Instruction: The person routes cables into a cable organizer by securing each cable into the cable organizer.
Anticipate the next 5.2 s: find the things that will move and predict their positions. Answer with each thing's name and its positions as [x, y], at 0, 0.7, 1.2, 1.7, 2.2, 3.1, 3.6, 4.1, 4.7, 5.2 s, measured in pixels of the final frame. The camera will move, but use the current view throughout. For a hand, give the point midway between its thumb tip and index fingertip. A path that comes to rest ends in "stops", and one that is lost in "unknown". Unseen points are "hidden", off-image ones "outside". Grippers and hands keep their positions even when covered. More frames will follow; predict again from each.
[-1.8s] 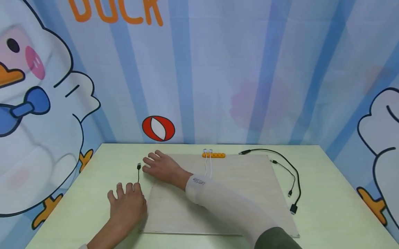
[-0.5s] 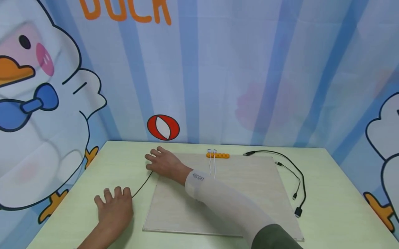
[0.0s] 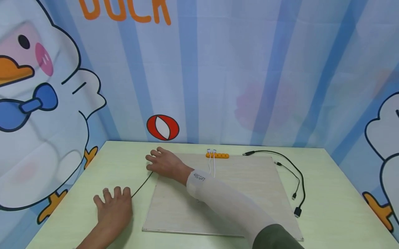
short black cable: [143, 185] [148, 182] [154, 183] [162, 181] [168, 180] [181, 177] [186, 174] [193, 173] [201, 172] [207, 170]
left hand: [132, 194] [139, 195] [148, 196] [156, 193] [164, 192] [178, 189] [183, 186] [189, 185] [197, 183] [203, 181]
right hand: [157, 163] [161, 163] [167, 162] [172, 160] [178, 159] [186, 156] [192, 154] [198, 154] [204, 153] [209, 151]

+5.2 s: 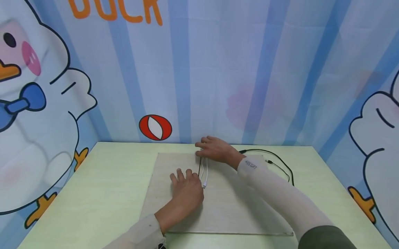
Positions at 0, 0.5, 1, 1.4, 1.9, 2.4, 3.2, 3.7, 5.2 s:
short black cable: [199, 169] [204, 167] [209, 166] [210, 164] [209, 162] [207, 164] [211, 164] stops
left hand: [196, 180] [203, 176] [207, 175] [211, 174] [212, 175] [211, 175] [212, 176] [218, 169] [240, 166]
right hand: [202, 151] [205, 150] [210, 149] [210, 148] [210, 149] [208, 149] [217, 148] [229, 149] [259, 168]

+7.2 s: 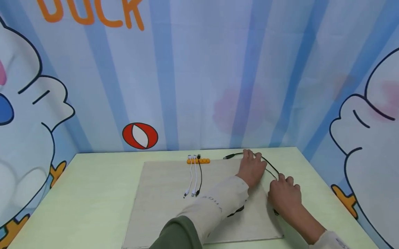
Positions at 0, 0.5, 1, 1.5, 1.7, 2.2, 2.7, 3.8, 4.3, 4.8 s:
short black cable: [273, 175] [271, 173] [271, 170] [263, 175] [257, 176] [244, 180] [236, 179] [213, 180] [203, 180] [200, 177]
left hand: [256, 163] [257, 162] [259, 160] [252, 155] [250, 154] [238, 154] [231, 155] [212, 153] [205, 154] [203, 152]
right hand: [267, 187] [271, 186] [272, 187] [266, 187] [263, 187] [253, 187] [245, 187] [224, 184] [214, 183] [208, 184]

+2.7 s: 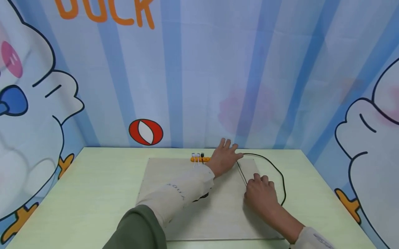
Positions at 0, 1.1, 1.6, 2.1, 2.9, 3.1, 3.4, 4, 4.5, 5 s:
short black cable: [242, 173] [221, 172] [212, 172] [208, 171] [208, 168] [210, 167] [211, 169] [214, 173] stops
left hand: [234, 154] [216, 152] [208, 153] [207, 151] [209, 149] [209, 150] [208, 151] [209, 151] [223, 152] [237, 158]
right hand: [248, 187] [227, 183] [217, 181] [211, 182] [208, 182] [208, 181] [210, 181] [215, 183] [234, 185] [257, 187]

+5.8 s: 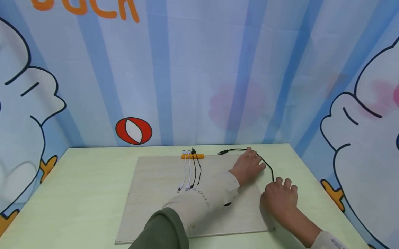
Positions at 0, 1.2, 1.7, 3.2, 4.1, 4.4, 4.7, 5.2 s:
long black cable: [265, 161] [261, 164] [261, 164] [257, 157] [240, 154] [232, 153] [226, 152] [217, 151]
left hand: [253, 163] [251, 159] [249, 157] [249, 151] [232, 149] [226, 148] [220, 148] [210, 146]
right hand: [264, 189] [264, 195] [264, 195] [265, 192] [259, 188] [253, 186] [248, 186] [238, 184]

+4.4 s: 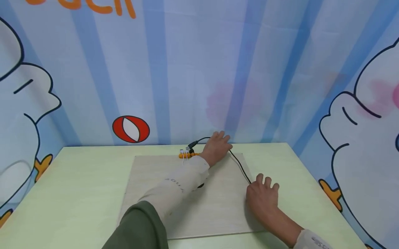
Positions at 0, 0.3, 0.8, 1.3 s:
long black cable: [231, 152] [224, 151] [215, 150] [205, 149]
left hand: [224, 147] [218, 147] [208, 146] [201, 146]
right hand: [251, 186] [246, 186] [236, 184] [223, 184]

